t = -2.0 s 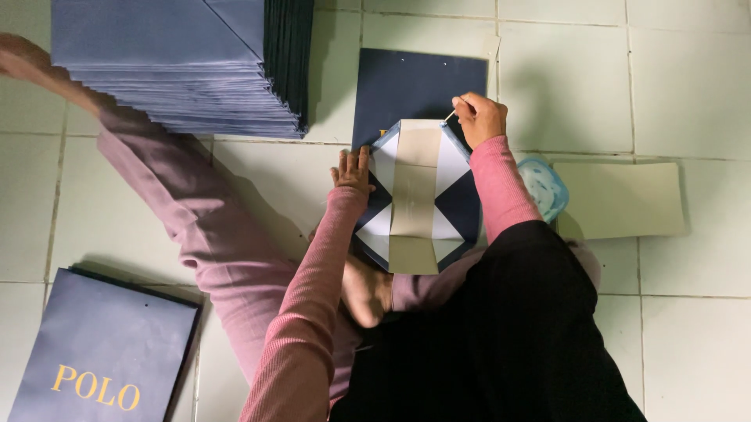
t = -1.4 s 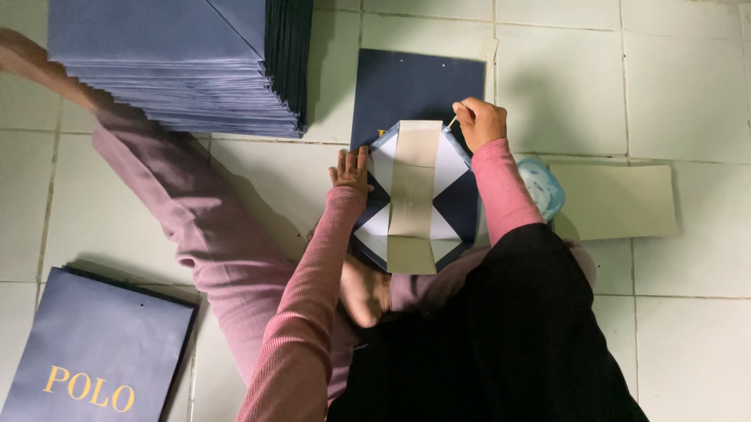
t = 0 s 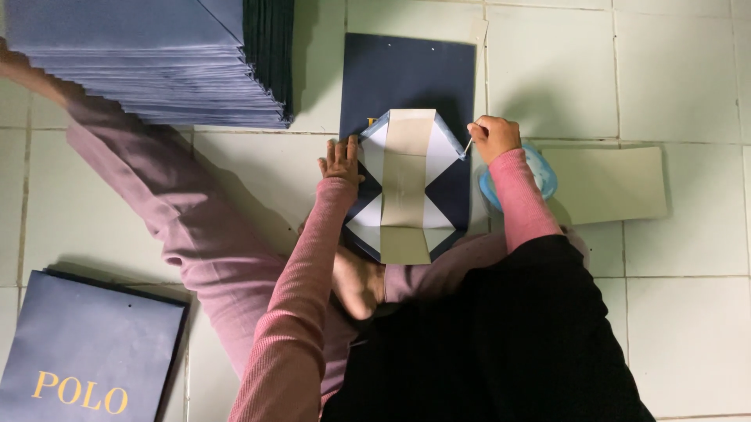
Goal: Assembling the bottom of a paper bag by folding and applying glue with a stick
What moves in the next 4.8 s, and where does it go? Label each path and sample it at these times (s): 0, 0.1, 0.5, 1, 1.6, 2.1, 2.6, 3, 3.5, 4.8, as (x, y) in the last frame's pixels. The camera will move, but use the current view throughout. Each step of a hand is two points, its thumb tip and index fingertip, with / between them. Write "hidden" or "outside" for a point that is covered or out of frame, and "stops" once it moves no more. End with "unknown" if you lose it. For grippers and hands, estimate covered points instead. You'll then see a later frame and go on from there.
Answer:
thin wooden glue stick: (468, 144) (460, 134) (453, 119) (443, 109) (460, 134) (428, 106) (436, 113) (402, 110) (550, 176) (552, 183)
right hand: (471, 125)/(474, 132) (464, 116)/(466, 123) (458, 100)/(457, 108) (448, 94)/(445, 100) (463, 118)/(463, 124) (432, 97)/(428, 100) (440, 108)/(435, 107) (407, 109)/(402, 107) (548, 176)/(554, 164) (375, 173)/(355, 159)

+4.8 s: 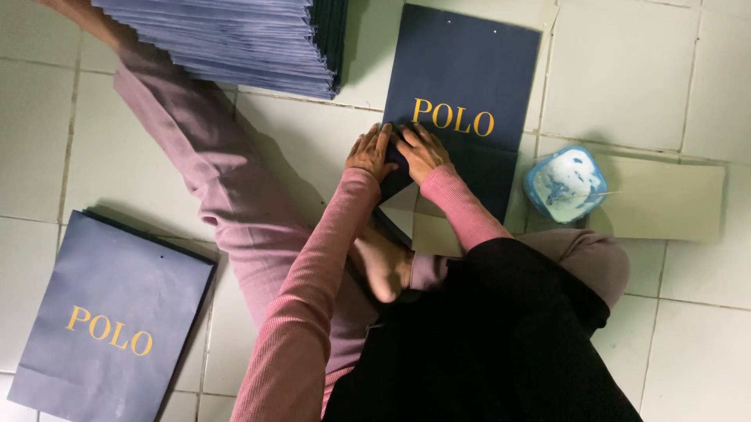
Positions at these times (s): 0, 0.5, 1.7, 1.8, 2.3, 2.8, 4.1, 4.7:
navy POLO paper bag: (452, 131) (454, 132) (455, 132) (453, 132) (444, 122) (443, 117) stops
left hand: (397, 168)/(388, 124) (396, 168)/(398, 142) (421, 181)/(411, 152) (424, 176)/(418, 144) (437, 169)/(436, 139) (453, 165)/(443, 131) (446, 165)/(440, 130) (424, 169)/(422, 134)
right hand: (413, 157)/(394, 140) (435, 192)/(416, 177) (436, 198)/(432, 199) (438, 193)/(426, 177) (490, 152)/(488, 129) (465, 183)/(465, 158) (478, 160)/(479, 141) (492, 142)/(495, 122)

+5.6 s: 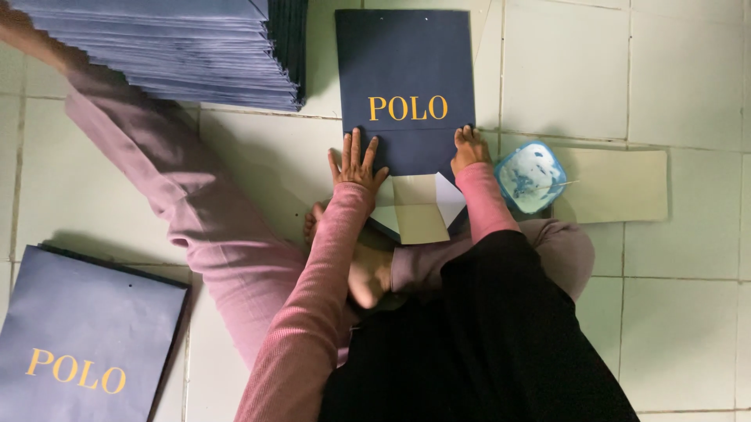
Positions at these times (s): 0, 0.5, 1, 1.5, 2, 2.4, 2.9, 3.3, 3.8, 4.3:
left hand: (387, 171)/(375, 139) (385, 173)/(366, 136) (388, 171)/(365, 135) (381, 176)/(353, 134) (369, 182)/(353, 132) (375, 179)/(353, 136) (373, 177)/(353, 133) (375, 174)/(377, 152) (377, 174)/(379, 154) (378, 195)/(383, 162)
right hand: (460, 149)/(458, 130) (390, 165)/(382, 135) (431, 151)/(431, 129) (394, 173)/(368, 154) (373, 156)/(353, 138) (401, 188)/(381, 167) (390, 164)/(371, 149) (457, 158)/(456, 135) (452, 189)/(439, 167) (463, 146)/(461, 123)

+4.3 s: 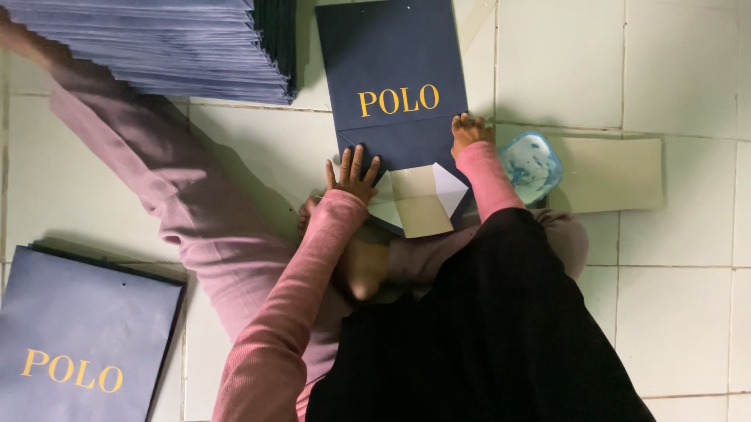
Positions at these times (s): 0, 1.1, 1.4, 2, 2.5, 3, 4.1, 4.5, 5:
thin wooden glue stick: (559, 171) (559, 171) (559, 171) (559, 171) (562, 173) (541, 177) (535, 181) (531, 183) (488, 168)
left hand: (372, 193)/(377, 160) (372, 179)/(375, 146) (367, 191)/(363, 159) (374, 195)/(358, 158) (376, 197)/(341, 183) (375, 211)/(344, 185) (375, 212)/(344, 184) (376, 212)/(345, 184) (386, 214)/(367, 196)
right hand: (458, 142)/(456, 118) (451, 183)/(434, 160) (447, 172)/(433, 148) (574, 163)/(582, 144) (570, 160)/(586, 152) (551, 169)/(547, 171) (543, 171)/(536, 176) (534, 175)/(532, 177) (522, 167)/(518, 161)

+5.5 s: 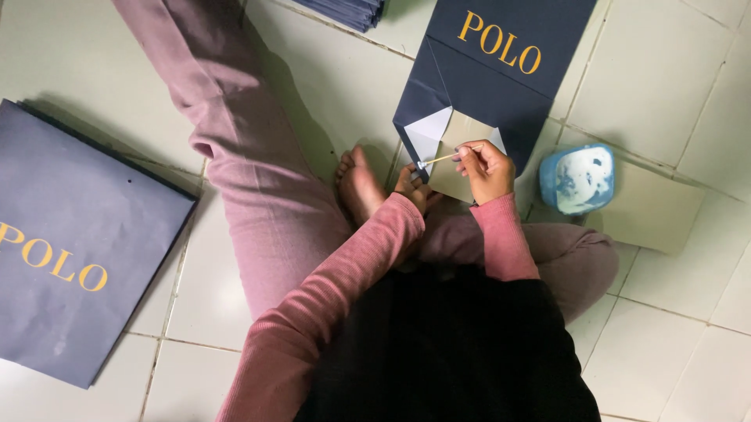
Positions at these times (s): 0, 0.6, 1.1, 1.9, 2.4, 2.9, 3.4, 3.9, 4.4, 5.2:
thin wooden glue stick: (441, 158) (416, 120) (438, 165) (408, 118) (429, 157) (410, 121) (421, 147) (425, 154) (431, 165) (425, 160)
right hand: (464, 149)/(460, 148) (434, 107)/(429, 110) (456, 153)/(451, 153) (420, 105)/(415, 107) (439, 145)/(435, 148) (418, 109)/(412, 110) (429, 137)/(426, 138) (434, 145)/(430, 145) (438, 159)/(433, 159) (431, 154)/(427, 153)

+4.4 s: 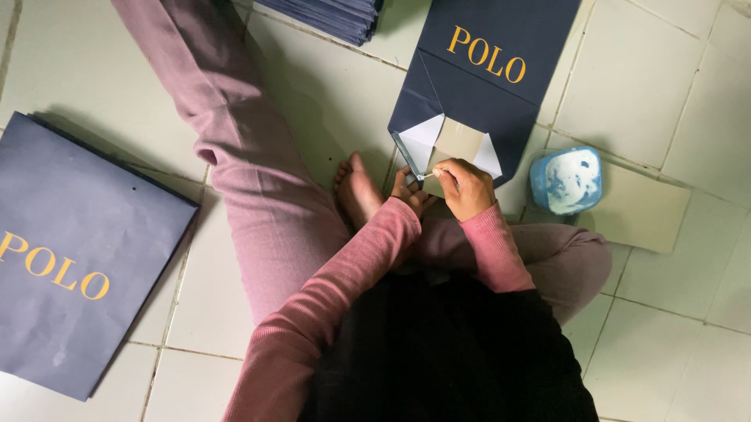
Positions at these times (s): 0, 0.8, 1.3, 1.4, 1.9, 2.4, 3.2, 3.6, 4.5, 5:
thin wooden glue stick: (431, 175) (426, 170) (430, 172) (425, 166) (428, 172) (409, 136) (441, 178) (458, 183) (546, 174) (587, 158)
left hand: (427, 197)/(414, 162) (428, 195)/(412, 165) (425, 195)/(412, 162) (426, 195)/(412, 162) (425, 195)/(413, 164) (427, 199)/(416, 166) (428, 196)/(415, 161) (430, 190)/(425, 167) stops
right hand: (438, 169)/(433, 169) (431, 164)/(427, 163) (436, 168)/(429, 167) (432, 160)/(425, 160) (436, 167)/(430, 168) (411, 131)/(407, 132) (448, 174)/(444, 174) (472, 196)/(466, 188) (559, 190)/(556, 182) (596, 167)/(590, 159)

